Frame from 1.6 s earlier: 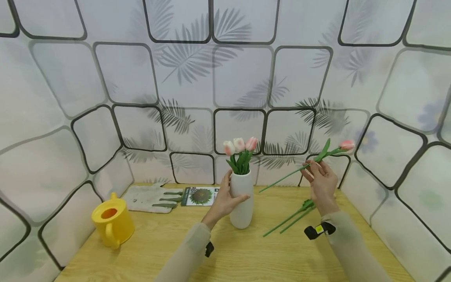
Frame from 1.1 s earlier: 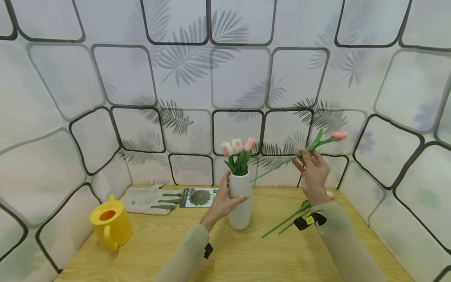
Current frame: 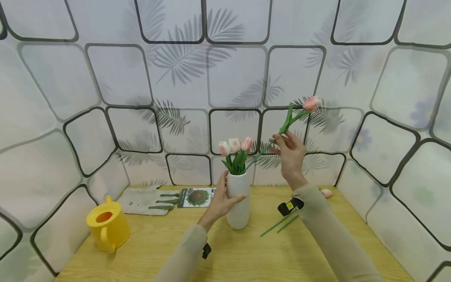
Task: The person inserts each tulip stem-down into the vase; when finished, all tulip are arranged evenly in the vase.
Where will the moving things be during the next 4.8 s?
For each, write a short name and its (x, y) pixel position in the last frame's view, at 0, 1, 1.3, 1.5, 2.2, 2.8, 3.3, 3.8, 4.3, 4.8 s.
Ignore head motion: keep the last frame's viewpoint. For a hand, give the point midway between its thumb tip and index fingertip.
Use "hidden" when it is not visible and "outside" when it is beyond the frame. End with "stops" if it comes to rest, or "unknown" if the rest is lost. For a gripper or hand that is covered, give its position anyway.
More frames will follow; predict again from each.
pink tulip: (284, 130) (260, 143) (252, 146) (244, 151) (236, 156) (237, 160) stops
right hand: (277, 131) (253, 149) (246, 156) (242, 160) (236, 166) (242, 165) (255, 170) (270, 183) (293, 190) (306, 200)

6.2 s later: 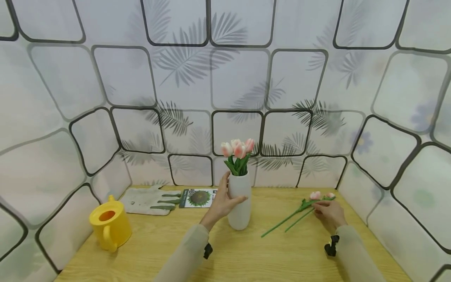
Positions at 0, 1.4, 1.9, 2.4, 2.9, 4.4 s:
pink tulip: (314, 208) (292, 174) (292, 159) (295, 142) (292, 129) (261, 144)
right hand: (313, 205) (293, 171) (292, 157) (294, 141) (290, 127) (258, 150)

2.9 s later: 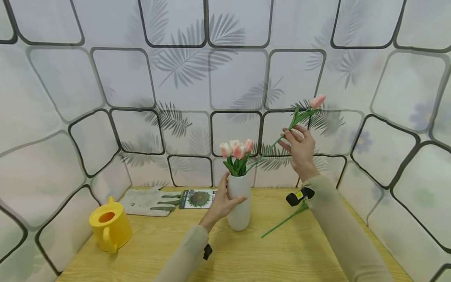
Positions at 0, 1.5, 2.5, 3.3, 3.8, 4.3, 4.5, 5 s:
pink tulip: (290, 128) (259, 145) (246, 160) stops
right hand: (288, 127) (256, 151) (246, 164) (255, 169) (270, 181) (289, 194) (295, 196) (302, 209)

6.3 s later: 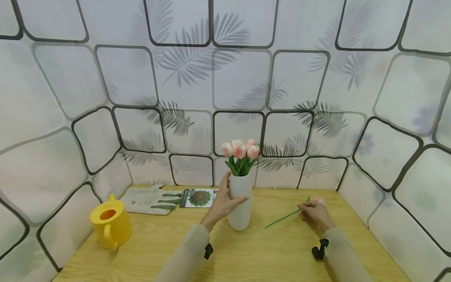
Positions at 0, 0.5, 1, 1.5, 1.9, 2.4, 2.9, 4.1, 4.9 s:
pink and white tulip: (300, 210) (295, 204) (298, 188) (300, 181) (305, 167) (306, 148) (303, 140) (281, 124) (270, 149)
right hand: (298, 206) (301, 195) (302, 184) (305, 174) (311, 160) (308, 145) (298, 139) (275, 128) (261, 156)

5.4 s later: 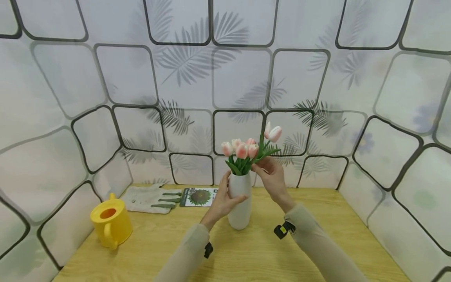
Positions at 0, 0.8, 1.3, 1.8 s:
pink and white tulip: (260, 154) (250, 158) stops
right hand: (253, 162) (245, 170) stops

